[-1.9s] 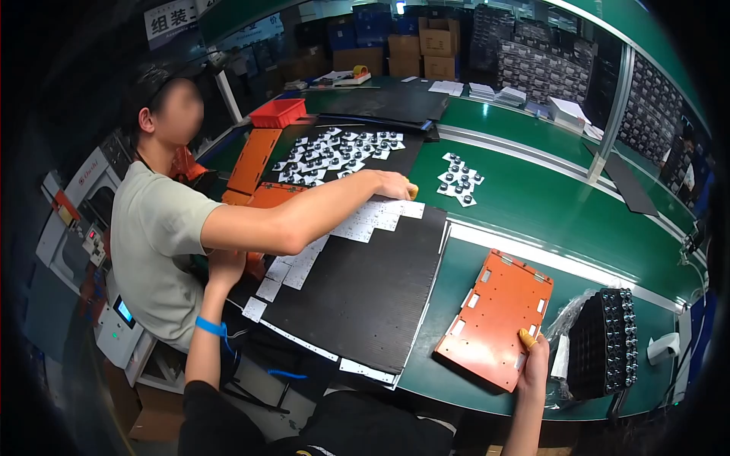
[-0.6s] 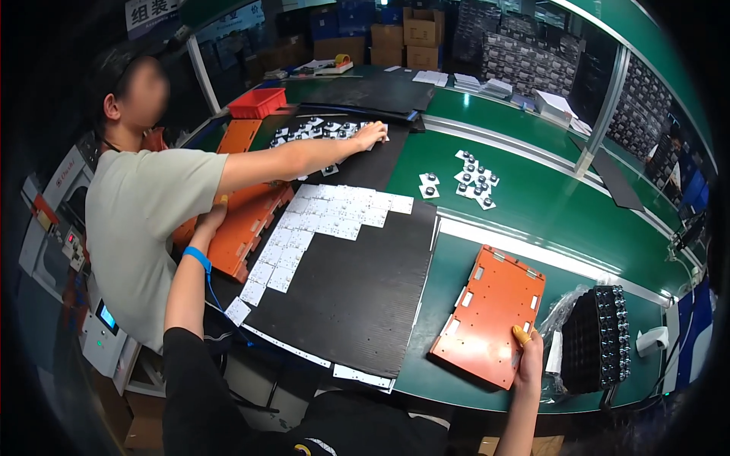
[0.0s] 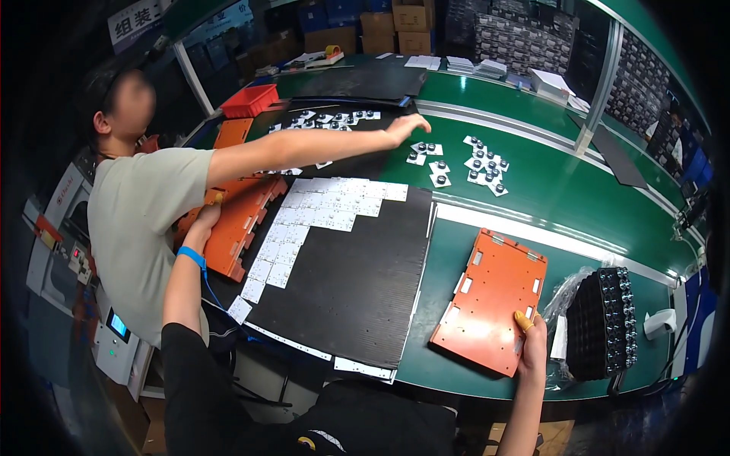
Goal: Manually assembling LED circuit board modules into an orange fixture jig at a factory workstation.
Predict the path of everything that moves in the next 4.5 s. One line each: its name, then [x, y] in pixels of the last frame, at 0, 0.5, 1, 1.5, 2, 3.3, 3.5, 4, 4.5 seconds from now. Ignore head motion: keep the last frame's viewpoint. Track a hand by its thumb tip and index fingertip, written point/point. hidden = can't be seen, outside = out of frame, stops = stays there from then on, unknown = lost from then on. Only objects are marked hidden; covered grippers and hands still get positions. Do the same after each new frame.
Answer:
orange hinged fixture jig: [490, 301] [491, 301] [503, 283] [250, 231] [165, 212] hidden hidden hidden hidden
orange hinged fixture jig with label: [236, 222] [224, 228] [250, 391] [308, 427] [310, 414] [366, 322] [452, 294] [473, 293] [474, 299]
left hand: [220, 198]/[222, 199] [204, 205]/[217, 211] [206, 362]/[216, 360] [273, 400]/[285, 406] [272, 394]/[286, 400] [313, 261]/[336, 276] [431, 236]/[433, 262] [457, 254]/[453, 278] [459, 216]/[438, 214]
right hand: [518, 313]/[518, 303] [516, 310]/[516, 299] [548, 302]/[545, 284] [282, 210]/[281, 210] [230, 274]/[247, 271] [476, 305]/[457, 296] [510, 260]/[508, 250] [508, 255]/[510, 260] [511, 259]/[522, 277]

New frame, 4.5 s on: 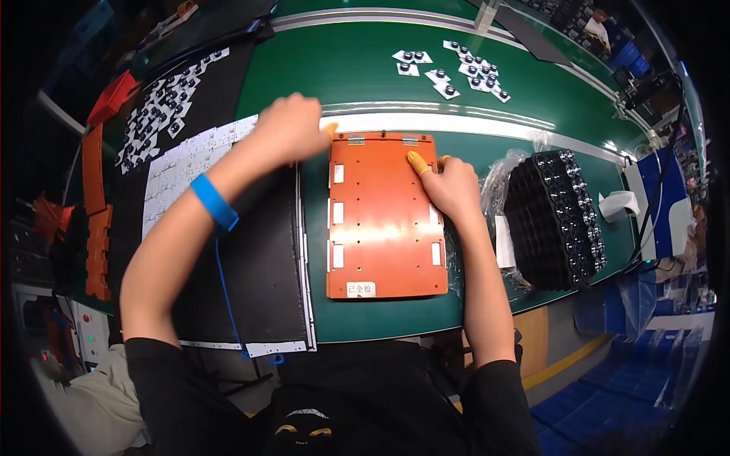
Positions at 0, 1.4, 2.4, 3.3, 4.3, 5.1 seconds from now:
LED board with black lens: hidden [294, 184] [294, 184] [305, 158] [215, 95] [210, 95]
LED board with black lens: hidden [298, 219] [298, 219] [314, 192] [214, 107] [202, 112]
left hand: [332, 128]/[306, 135] [313, 124]/[313, 122] [339, 103]/[350, 96] [335, 115]/[345, 105] [357, 132]/[350, 127] [338, 121]/[347, 118]
right hand: [414, 160]/[436, 176] [420, 282]/[397, 228] [387, 129]/[377, 106] [361, 161]/[343, 160] [228, 99]/[222, 100] [352, 262]/[345, 261]

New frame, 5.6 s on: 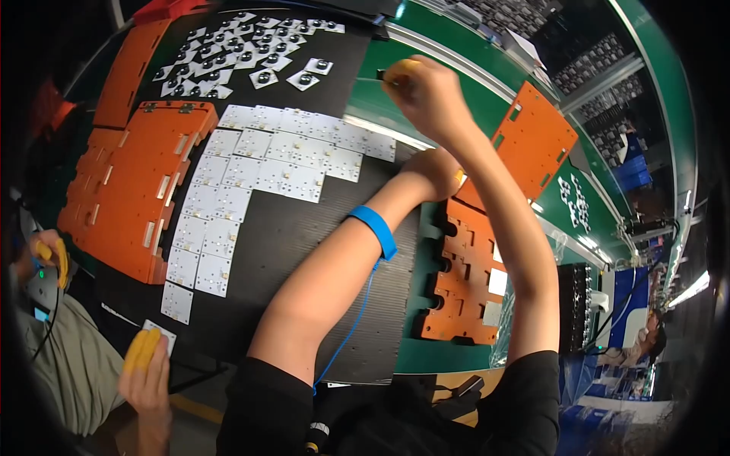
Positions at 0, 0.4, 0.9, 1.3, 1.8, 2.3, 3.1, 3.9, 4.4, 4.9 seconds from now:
LED board with black lens: [386, 75] [333, 83] stops
LED board with black lens: [501, 250] [501, 250] [501, 250] [501, 250] [501, 250] [492, 248] [514, 246] [522, 214] [526, 199] [578, 225]
LED board with black lens: [497, 282] [497, 282] [497, 282] [497, 282] [497, 282] [497, 282] [515, 274] hidden hidden hidden
white square LED circuit board: [380, 147] [380, 147] [386, 140] [510, 202] [513, 233] [490, 217] stops
left hand: [459, 173]/[463, 165] [459, 184]/[459, 177] [445, 182]/[448, 176] [441, 181]/[437, 180] [494, 214]/[488, 203] [473, 208]/[468, 208] stops
right hand: [389, 88]/[390, 80] [349, 89]/[347, 91] [395, 140]/[399, 131] [507, 198]/[504, 193] [506, 232]/[503, 225] [499, 247]/[505, 255] [521, 238]/[524, 250] [489, 190]/[480, 171] [529, 211]/[523, 206] [484, 311]/[499, 325]

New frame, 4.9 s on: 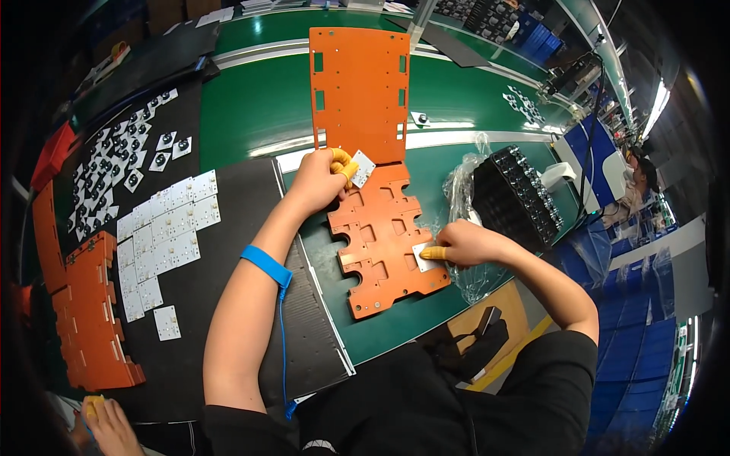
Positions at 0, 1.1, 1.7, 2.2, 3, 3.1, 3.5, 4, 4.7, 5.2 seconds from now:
LED board with black lens: [428, 256] hidden [431, 113] stops
white square LED circuit board: [360, 169] [360, 170] [354, 167] [353, 157] [374, 181] [374, 180] [379, 184] [382, 188] [347, 184] [325, 199]
black round lens: hidden hidden hidden [502, 140] [384, 183] [383, 185] [380, 190] [383, 192] hidden hidden
left hand: [353, 168]/[351, 170] [349, 168]/[352, 170] [342, 162]/[345, 163] [351, 160]/[351, 154] [370, 195]/[372, 181] [369, 198]/[371, 181] [371, 202]/[375, 187] [378, 199]/[378, 187] [340, 185]/[333, 198] [317, 203]/[308, 217]
right hand: [427, 256]/[455, 260] [398, 123]/[400, 122] [515, 162]/[518, 145] [500, 147]/[502, 135] [387, 194]/[392, 177] [387, 196]/[391, 180] [387, 201]/[389, 184] [386, 203]/[392, 177] [385, 194]/[392, 169] [385, 181]/[404, 162]

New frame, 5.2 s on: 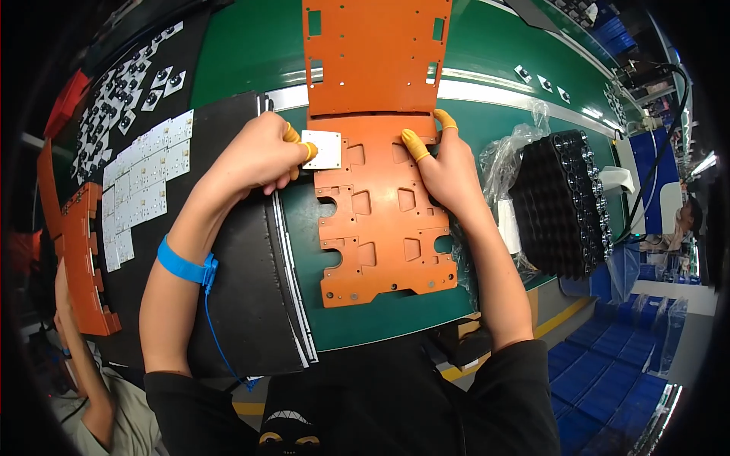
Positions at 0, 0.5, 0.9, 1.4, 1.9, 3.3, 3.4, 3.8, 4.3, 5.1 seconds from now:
orange hinged fixture jig with label: [383, 207] [384, 207] [383, 208] [382, 207] [394, 197] [389, 193] stops
white square LED circuit board: [322, 149] [329, 155] [331, 155] [332, 155] [348, 152] [340, 145] stops
white square LED circuit board: [181, 127] [181, 127] [181, 127] [181, 127] [181, 127] [181, 127] [181, 127] [202, 131] [230, 138] [255, 123]
black round lens: hidden hidden hidden hidden hidden hidden hidden [423, 124] [405, 129] [405, 140]
left hand: [310, 152]/[297, 169] [314, 161]/[303, 178] [314, 157]/[303, 177] [314, 163]/[297, 181] [324, 155]/[343, 141] [243, 92]/[242, 91] [221, 105]/[222, 106] [234, 117]/[243, 103] [216, 152]/[219, 125] [257, 146]/[268, 124]
right hand: [406, 136]/[439, 115] [406, 138]/[437, 116] [406, 141]/[435, 117] [406, 140]/[433, 118] [411, 131]/[441, 112] [593, 154]/[600, 144] [582, 145]/[591, 134] [423, 134]/[426, 103] [408, 140]/[409, 113] [406, 158]/[410, 129]

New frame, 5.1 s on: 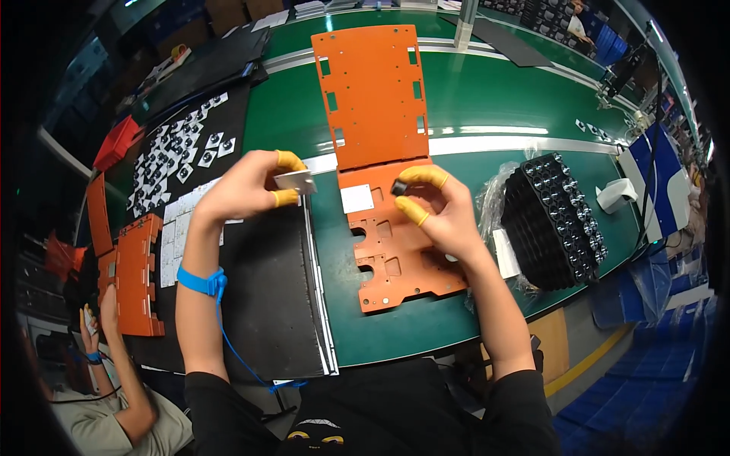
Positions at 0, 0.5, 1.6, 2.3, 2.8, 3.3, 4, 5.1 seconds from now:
white square LED circuit board: [294, 181] [362, 196] [366, 203] [369, 206] [362, 212] [371, 220] [360, 222] [357, 234]
black round lens: [399, 188] [377, 208] [376, 218] [378, 223] [373, 224] [380, 243] hidden hidden
left hand: [296, 197]/[303, 182] [351, 207]/[362, 197] [358, 232]/[365, 198] [361, 232]/[367, 202] [371, 240]/[370, 207] [369, 251]/[374, 225] [350, 230]/[354, 227] [276, 222]/[257, 211]
right hand: [402, 202]/[402, 180] [383, 222]/[381, 198] [384, 234]/[380, 219] [384, 237]/[382, 224] [387, 237]/[380, 221] [384, 237]/[380, 190] [380, 233]/[377, 218] [380, 245]/[377, 235]

